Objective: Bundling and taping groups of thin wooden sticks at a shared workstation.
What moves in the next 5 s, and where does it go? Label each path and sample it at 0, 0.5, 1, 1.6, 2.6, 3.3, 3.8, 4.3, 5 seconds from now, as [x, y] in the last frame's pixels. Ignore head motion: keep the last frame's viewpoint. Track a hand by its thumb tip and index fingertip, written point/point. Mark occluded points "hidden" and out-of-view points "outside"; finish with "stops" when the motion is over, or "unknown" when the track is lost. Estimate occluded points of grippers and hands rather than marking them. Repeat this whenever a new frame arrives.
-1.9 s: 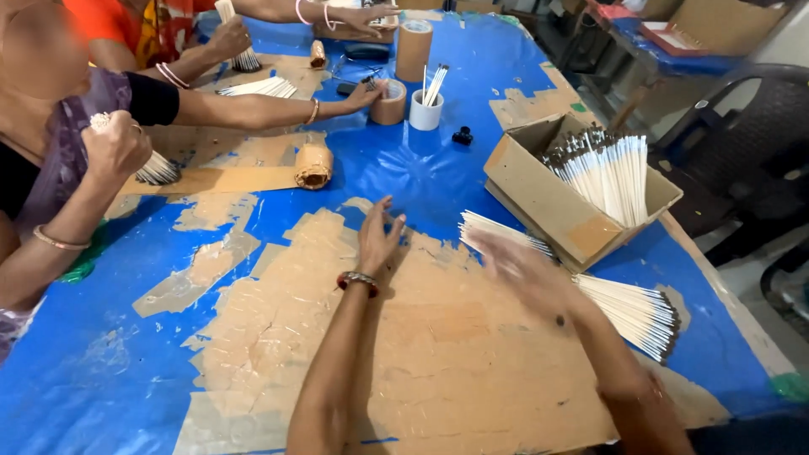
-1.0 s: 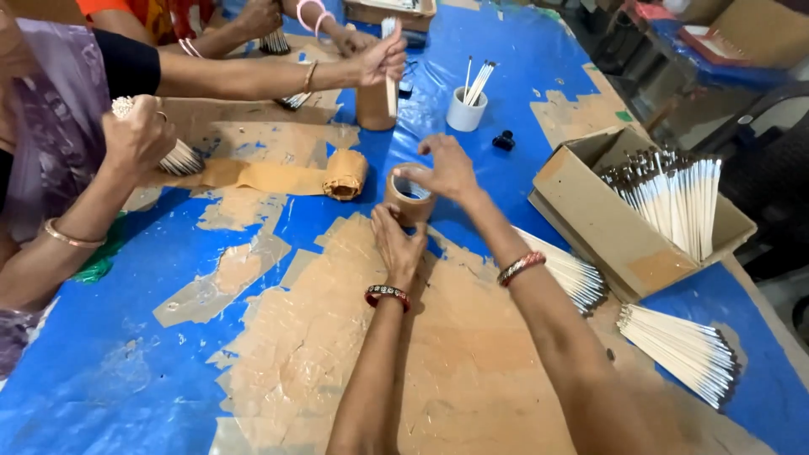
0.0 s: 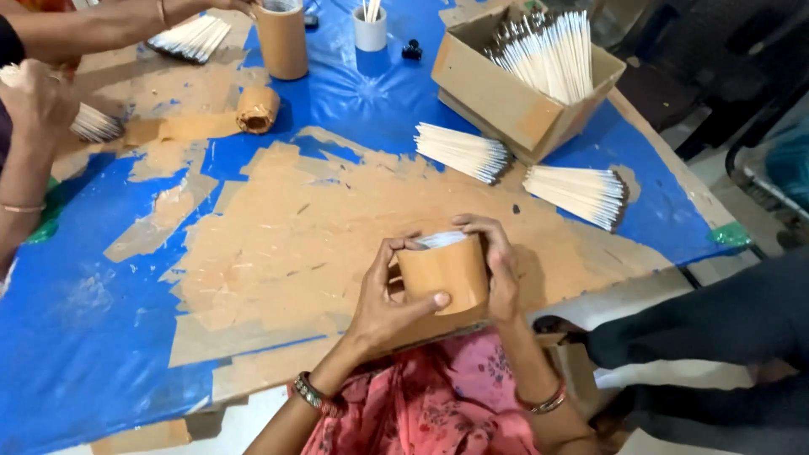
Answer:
brown packing tape roll: [442, 273] [487, 316] [489, 319] [477, 315] [463, 313] [462, 313] [447, 286] [440, 295] [446, 290]
left hand: [446, 298]/[421, 243] [506, 343]/[461, 290] [484, 347]/[467, 293] [459, 349]/[451, 297] [452, 364]/[456, 296] [424, 347]/[450, 293] [406, 323]/[406, 305] [401, 321]/[404, 307] [406, 313]/[409, 297]
right hand: [489, 250]/[462, 238] [546, 299]/[506, 268] [523, 300]/[509, 271] [508, 311]/[498, 277] [503, 312]/[488, 281] [498, 313]/[485, 282] [463, 302]/[485, 276] [449, 295]/[468, 292] [465, 286]/[484, 305]

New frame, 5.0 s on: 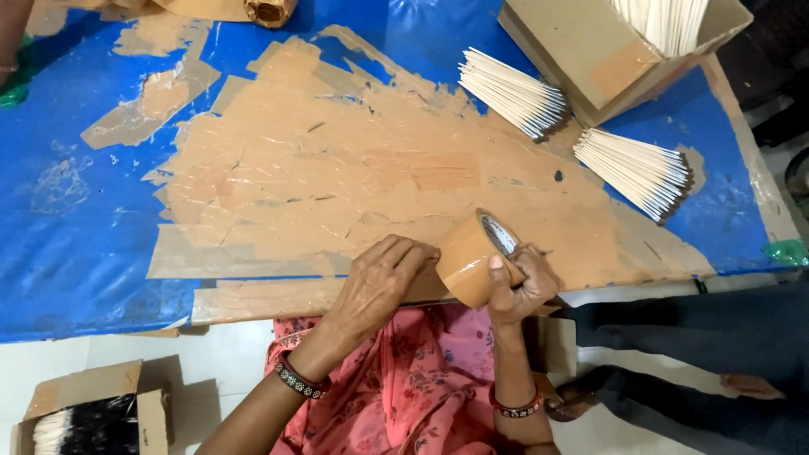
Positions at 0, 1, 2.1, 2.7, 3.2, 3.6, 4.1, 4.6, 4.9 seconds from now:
brown packing tape roll: [479, 258] [476, 263] [434, 248] [424, 267] [433, 263] [440, 275] [432, 294] [429, 297] [439, 312]
left hand: [422, 270]/[429, 253] [421, 233]/[425, 219] [428, 255]/[430, 220] [418, 242]/[409, 231] [442, 304]/[414, 214] [439, 322]/[428, 214] [448, 322]/[427, 224] [399, 227]/[417, 220] [411, 230]/[428, 240]
right hand: [495, 254]/[510, 278] [499, 260]/[511, 276] [412, 272]/[423, 249] [416, 257]/[434, 210] [440, 232]/[436, 224] [454, 216]/[447, 206] [462, 198]/[454, 188] [437, 268]/[438, 207] [452, 292]/[435, 197]

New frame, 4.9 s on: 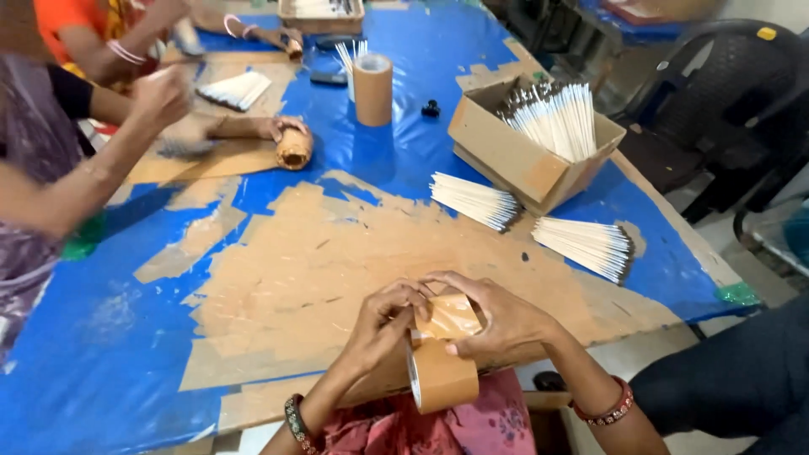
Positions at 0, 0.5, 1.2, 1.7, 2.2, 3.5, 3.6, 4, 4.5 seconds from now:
brown packing tape roll: [442, 375] [440, 368] [437, 353] [436, 347] [441, 367] [458, 406] [443, 397] [438, 411] hidden
left hand: [409, 310]/[423, 315] [408, 303]/[413, 314] [413, 297]/[423, 296] [421, 321]/[422, 313] [442, 359]/[443, 343] [392, 162]/[373, 154] [404, 178]/[384, 171] [389, 195]/[376, 195] [399, 201]/[377, 197]
right hand: [448, 350]/[423, 278] [442, 320]/[428, 291] [449, 323]/[440, 316] [450, 345]/[440, 300] [459, 359]/[466, 323] unknown

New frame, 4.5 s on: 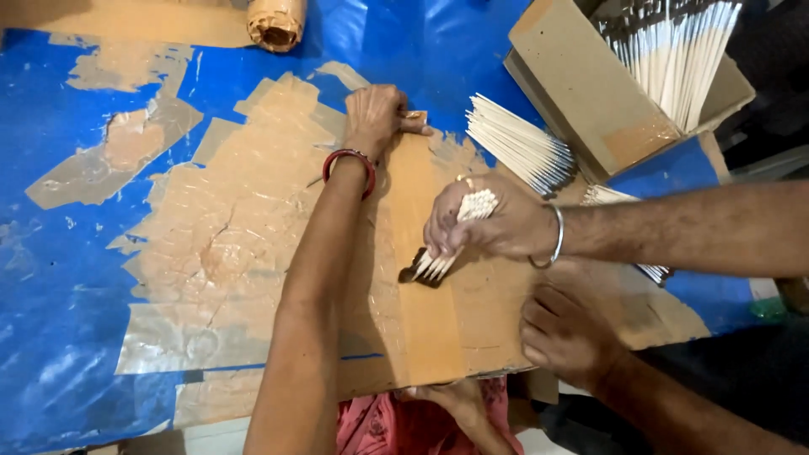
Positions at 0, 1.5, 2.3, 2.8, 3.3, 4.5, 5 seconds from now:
left hand: [430, 130]/[400, 116] [423, 123]/[404, 103] [437, 136]/[406, 112] [437, 135]/[407, 113] [428, 126]/[403, 109] [414, 112]/[402, 106] [430, 127]/[402, 110]
right hand: [537, 356]/[536, 336] [524, 350]/[525, 337] [529, 351]/[528, 337] [520, 342]/[523, 330] [525, 349]/[522, 334] stops

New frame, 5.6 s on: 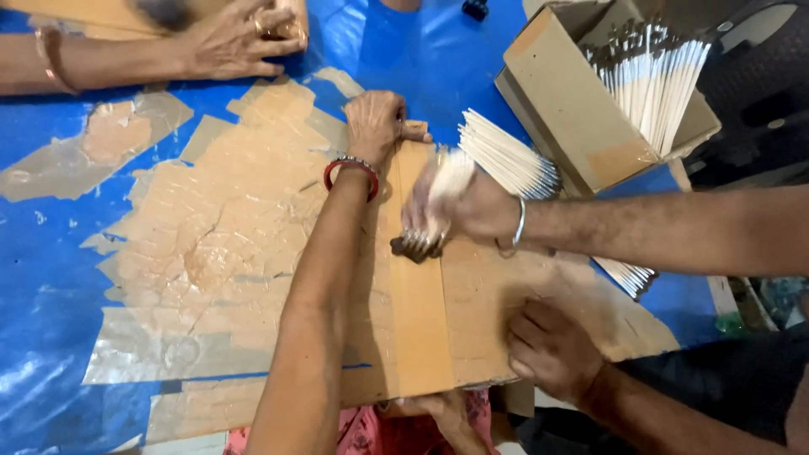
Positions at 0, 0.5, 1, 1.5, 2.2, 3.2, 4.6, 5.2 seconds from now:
brown packing tape roll: hidden hidden hidden [403, 393] [422, 400] [417, 404] [413, 405] [426, 440]
left hand: [424, 140]/[397, 125] [401, 119]/[399, 118] [424, 121]/[401, 115] [413, 124]/[394, 125] [454, 133]/[414, 127] [407, 294]/[401, 275] [402, 395]/[411, 365] [414, 380]/[420, 358]
right hand: [517, 363]/[516, 345] [513, 362]/[515, 345] [495, 402]/[487, 381] [466, 289]/[469, 278] [438, 204]/[458, 190] [466, 356]/[446, 348] [406, 435]/[406, 400] outside/[407, 438]

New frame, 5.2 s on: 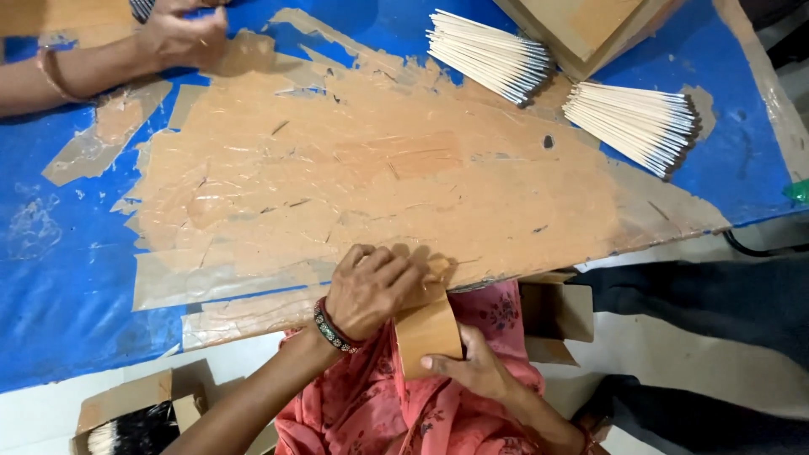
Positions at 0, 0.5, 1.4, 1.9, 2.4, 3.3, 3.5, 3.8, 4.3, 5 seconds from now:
brown packing tape roll: [427, 339] [426, 338] [443, 319] [457, 353] [440, 345] [424, 324] [424, 325] [422, 323] hidden hidden
left hand: [407, 285]/[409, 265] [424, 324]/[419, 306] [447, 79]/[418, 59] outside [404, 50]/[377, 43] [411, 71]/[383, 52] [405, 62]/[388, 52] [391, 50]/[385, 49] [383, 50]/[385, 47] [384, 55]/[384, 48]
right hand: [424, 363]/[418, 342] [421, 353]/[417, 333] [436, 371]/[437, 336] unknown

